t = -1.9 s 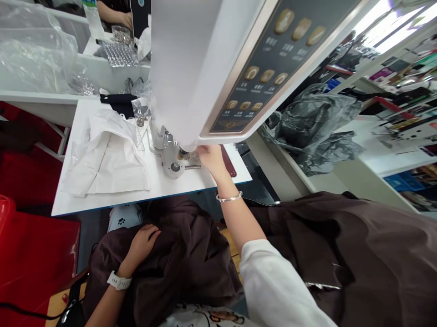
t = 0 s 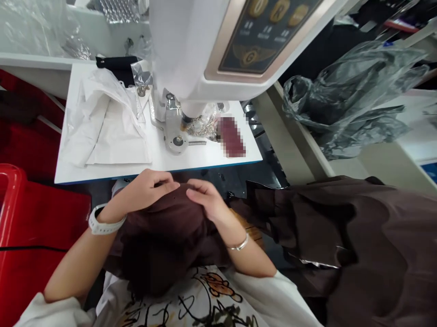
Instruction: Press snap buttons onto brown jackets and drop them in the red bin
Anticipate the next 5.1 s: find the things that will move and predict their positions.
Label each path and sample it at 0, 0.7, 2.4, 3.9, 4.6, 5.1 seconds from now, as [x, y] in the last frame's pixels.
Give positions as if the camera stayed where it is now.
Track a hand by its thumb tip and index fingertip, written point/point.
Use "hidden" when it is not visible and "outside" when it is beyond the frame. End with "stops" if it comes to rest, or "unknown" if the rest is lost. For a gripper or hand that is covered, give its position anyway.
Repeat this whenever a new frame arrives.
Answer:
brown jacket: [167, 232] [178, 192] [146, 224] [175, 241] [154, 215] [166, 229]
left hand: [178, 185]/[169, 194] [180, 138]/[176, 143] [86, 207]/[87, 202] [146, 216]/[152, 212] [193, 227]/[188, 220] [164, 264]/[158, 262]
right hand: [182, 192]/[190, 198] [188, 142]/[187, 146] [204, 237]/[203, 227] [213, 206]/[213, 200] [196, 212]/[201, 214] [203, 250]/[203, 249]

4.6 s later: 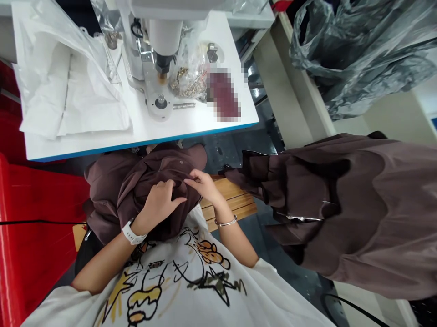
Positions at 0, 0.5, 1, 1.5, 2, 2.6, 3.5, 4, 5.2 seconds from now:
brown jacket: [143, 186] [154, 197] [155, 195] [152, 206] [151, 199] [151, 194] [160, 187] [162, 180] [135, 197]
left hand: [183, 195]/[178, 188] [153, 227]/[148, 227] [149, 233]/[161, 223] [129, 236]/[136, 229] [148, 236]/[141, 200] [148, 252]/[156, 221] [170, 170]/[160, 177] [172, 159]/[160, 168] [163, 179]/[153, 187]
right hand: [186, 180]/[191, 182] [190, 213]/[192, 212] [178, 276]/[182, 266] [181, 226]/[192, 230] [178, 253]/[163, 244] [168, 252]/[159, 247] [183, 165]/[191, 174] [190, 125]/[191, 119] [165, 101]/[164, 78]

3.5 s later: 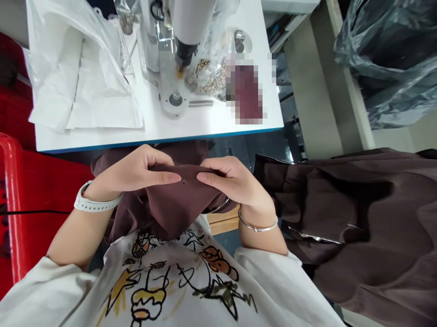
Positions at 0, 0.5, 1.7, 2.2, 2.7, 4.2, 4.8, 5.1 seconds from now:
brown jacket: [167, 195] [170, 186] [140, 198] [148, 190] [148, 192] [160, 159] stops
left hand: [181, 178]/[168, 183] [183, 164]/[168, 172] [171, 183]/[159, 190] [173, 179]/[161, 185] [171, 182]/[158, 188] [173, 84]/[170, 92] [173, 85]/[174, 88] [171, 86]/[173, 89]
right hand: [196, 173]/[203, 184] [206, 126]/[207, 119] [181, 98]/[183, 70] [206, 64]/[196, 52] [197, 46]/[197, 42] [182, 91]/[181, 97] [179, 93]/[180, 97] [181, 95]/[179, 99]

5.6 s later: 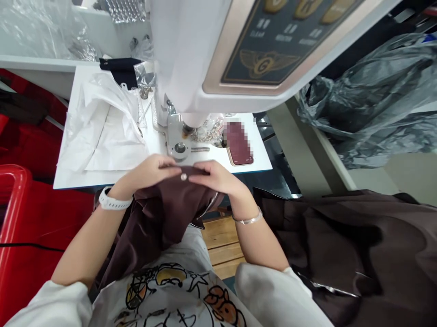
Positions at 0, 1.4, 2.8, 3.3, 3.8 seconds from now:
brown jacket: [160, 213] [177, 249] hidden hidden outside
left hand: [183, 171]/[181, 175] [176, 202]/[177, 195] unknown
right hand: [188, 179]/[196, 182] [238, 296]/[226, 279] unknown

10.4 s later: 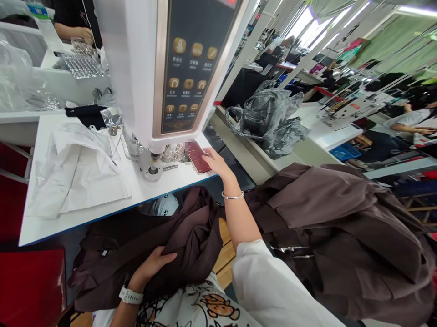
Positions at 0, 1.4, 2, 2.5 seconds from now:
right hand: [203, 157]/[201, 151] [206, 165]/[203, 162] [209, 163]/[205, 159] [205, 152]/[199, 145]

